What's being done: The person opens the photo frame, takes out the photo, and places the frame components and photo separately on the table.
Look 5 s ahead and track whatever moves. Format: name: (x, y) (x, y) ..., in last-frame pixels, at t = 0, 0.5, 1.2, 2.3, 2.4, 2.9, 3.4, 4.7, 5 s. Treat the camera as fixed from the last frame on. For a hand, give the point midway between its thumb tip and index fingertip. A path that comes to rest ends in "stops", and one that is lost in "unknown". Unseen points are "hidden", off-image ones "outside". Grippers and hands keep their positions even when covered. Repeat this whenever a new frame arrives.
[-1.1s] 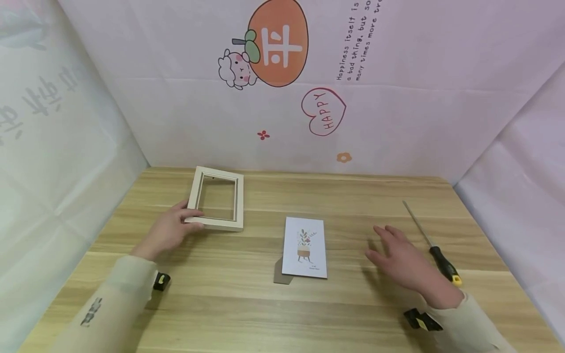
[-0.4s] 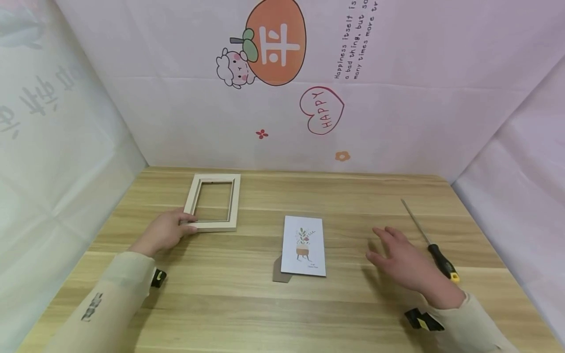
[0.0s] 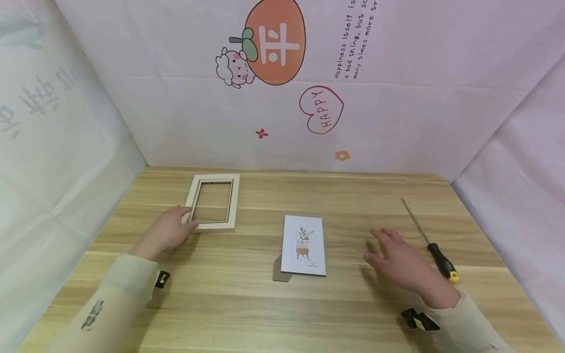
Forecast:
clear plastic sheet: hidden hidden hidden (302, 254) (303, 254) (303, 242) (295, 235) (360, 202) (357, 197)
left hand: (201, 215) (259, 223) (287, 239) (289, 250) (290, 250) (292, 251) (286, 249) (265, 233) (265, 234)
right hand: (373, 241) (349, 243) (328, 250) (328, 257) (329, 257) (329, 258) (326, 258) (390, 207) (388, 203)

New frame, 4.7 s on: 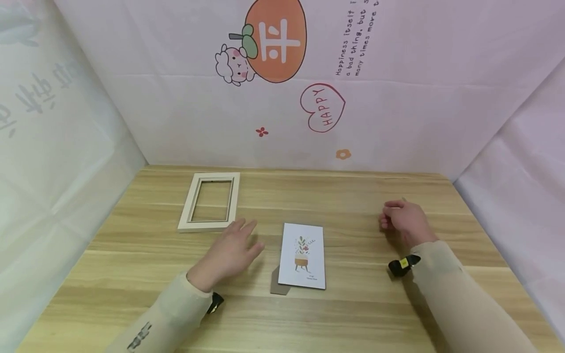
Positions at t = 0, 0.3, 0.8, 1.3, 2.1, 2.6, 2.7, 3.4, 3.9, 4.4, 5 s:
white photo with plant illustration: (302, 255) (302, 255) (302, 255) (302, 255) (302, 255) (302, 257) (302, 257) (308, 258) (305, 250) (297, 236) (307, 230)
left hand: (265, 232) (265, 234) (265, 235) (269, 238) (282, 240) (282, 244) (282, 244) (285, 243) (289, 252) (284, 249) (284, 243)
right hand: (391, 206) (389, 202) (391, 204) (385, 208) (337, 248) (334, 253) (334, 252) (329, 256) (328, 254) (324, 264) (334, 250)

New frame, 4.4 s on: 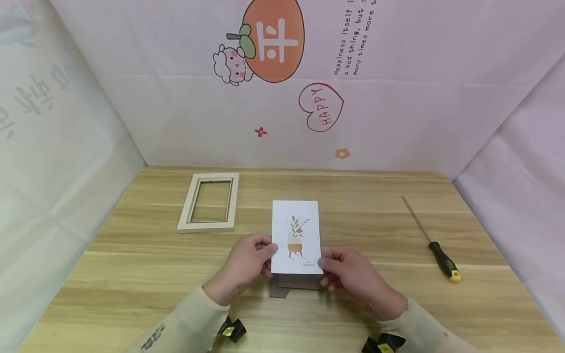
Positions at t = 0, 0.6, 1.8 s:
white photo with plant illustration: (296, 236) (306, 230) (311, 190)
right hand: (324, 263) (333, 249) (335, 203)

